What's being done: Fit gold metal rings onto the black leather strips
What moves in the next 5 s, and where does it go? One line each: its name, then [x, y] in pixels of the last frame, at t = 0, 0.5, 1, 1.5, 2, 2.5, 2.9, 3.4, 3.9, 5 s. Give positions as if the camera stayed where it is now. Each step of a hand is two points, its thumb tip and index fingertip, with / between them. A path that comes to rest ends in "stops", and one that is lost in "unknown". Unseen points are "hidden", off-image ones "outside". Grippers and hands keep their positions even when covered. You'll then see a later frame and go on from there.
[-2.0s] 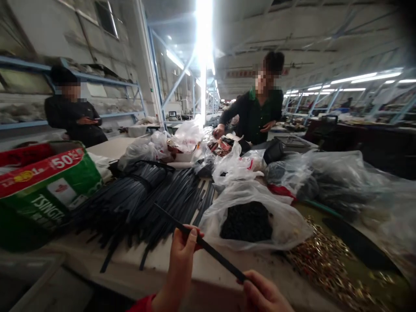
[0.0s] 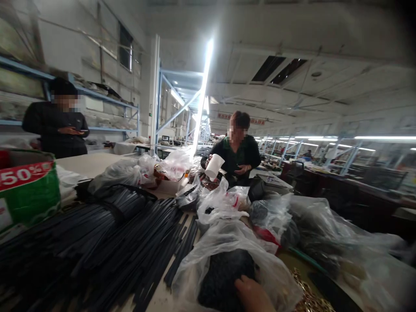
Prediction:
small black keeper loop: hidden hidden hidden [249, 290] [249, 306] outside outside outside outside hidden
right hand: [245, 293]/[235, 291] [246, 289]/[238, 286] [246, 275]/[240, 270] [252, 291]/[251, 282] [251, 307]/[253, 302] outside outside outside outside outside

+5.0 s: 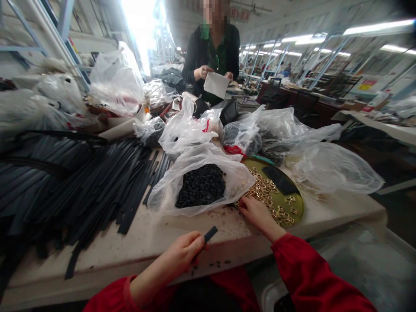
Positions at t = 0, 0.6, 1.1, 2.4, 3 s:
black leather strip: [207, 237] [199, 231] [194, 238] [203, 234] [197, 241]
gold metal ring: hidden [207, 230] [200, 236] [193, 241] [193, 251]
left hand: [207, 236]/[206, 251] [196, 236]/[198, 244] [191, 244]/[196, 252] [198, 246]/[195, 251] [196, 248]/[191, 259]
right hand: [241, 207]/[241, 208] [208, 226]/[214, 231] [201, 237]/[205, 235] [196, 241]/[197, 244] [193, 253]/[193, 247]

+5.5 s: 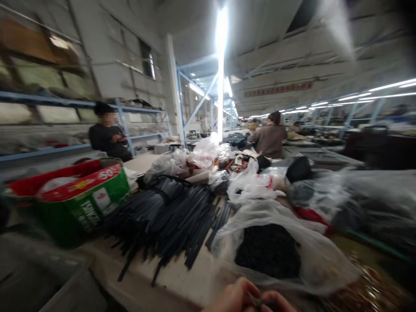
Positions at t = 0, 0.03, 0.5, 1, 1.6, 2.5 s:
black leather strip: [255, 302] [256, 303] [260, 309] outside outside outside

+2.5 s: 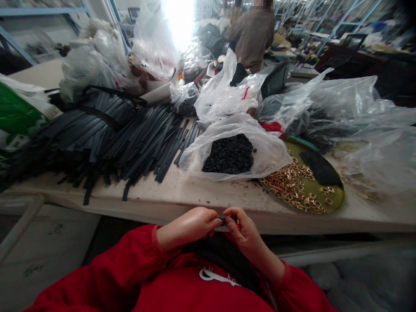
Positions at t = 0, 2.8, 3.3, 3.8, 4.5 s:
black leather strip: [222, 220] hidden [215, 187] [211, 186] [205, 184]
gold metal ring: [237, 221] hidden hidden hidden [243, 187]

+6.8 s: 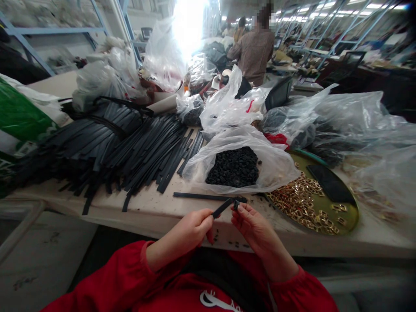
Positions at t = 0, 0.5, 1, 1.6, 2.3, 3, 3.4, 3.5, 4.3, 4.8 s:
black leather strip: [214, 215] [217, 217] [217, 226] [231, 215] [231, 221] [220, 220] [235, 215] [235, 214] [232, 229] [228, 220]
small black keeper loop: [236, 205] [226, 214] [223, 224] hidden hidden hidden hidden hidden hidden hidden
gold metal ring: hidden hidden hidden hidden hidden [230, 217] [226, 217] [226, 215] [225, 231] [220, 219]
left hand: [215, 219]/[218, 232] [214, 220]/[213, 233] [217, 227]/[216, 237] [228, 219]/[225, 226] [230, 222]/[233, 226] [228, 219]/[227, 229] [229, 222]/[227, 228] [230, 221]/[226, 226] [224, 231]/[219, 235] [224, 224]/[225, 220]
right hand: [238, 207]/[238, 207] [227, 215]/[230, 219] [227, 223]/[229, 225] [237, 215]/[235, 211] [288, 188]/[287, 191] [234, 214]/[236, 211] [230, 214]/[231, 216] [230, 215]/[229, 220] [227, 234]/[229, 232] [233, 216]/[229, 216]

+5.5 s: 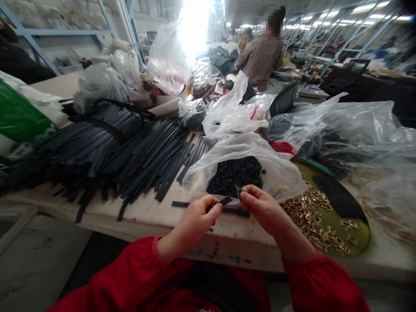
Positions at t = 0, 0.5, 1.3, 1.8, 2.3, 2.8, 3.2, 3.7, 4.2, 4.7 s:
black leather strip: [217, 205] [221, 234] [220, 239] [214, 248] [223, 251] [229, 256] [229, 260] [234, 253] [224, 211] [221, 211]
gold metal ring: hidden hidden [223, 239] [234, 251] [241, 252] hidden hidden hidden hidden hidden
small black keeper loop: [240, 192] [233, 230] [229, 237] [236, 260] [235, 251] [235, 255] [232, 260] hidden hidden hidden
left hand: [222, 206]/[222, 212] [223, 238]/[221, 250] [221, 242]/[227, 222] [231, 250]/[223, 230] [226, 256]/[232, 251] [233, 260]/[234, 260] [233, 265]/[234, 264] [236, 258]/[232, 262] [220, 216]/[217, 212] [173, 171]/[172, 171]
right hand: [238, 192]/[240, 195] [235, 231]/[236, 228] [234, 238]/[232, 237] [236, 250]/[233, 248] [241, 241]/[249, 248] [239, 249]/[239, 254] [236, 260]/[235, 261] [241, 253]/[233, 243] [247, 215]/[249, 212] [244, 217]/[253, 206]

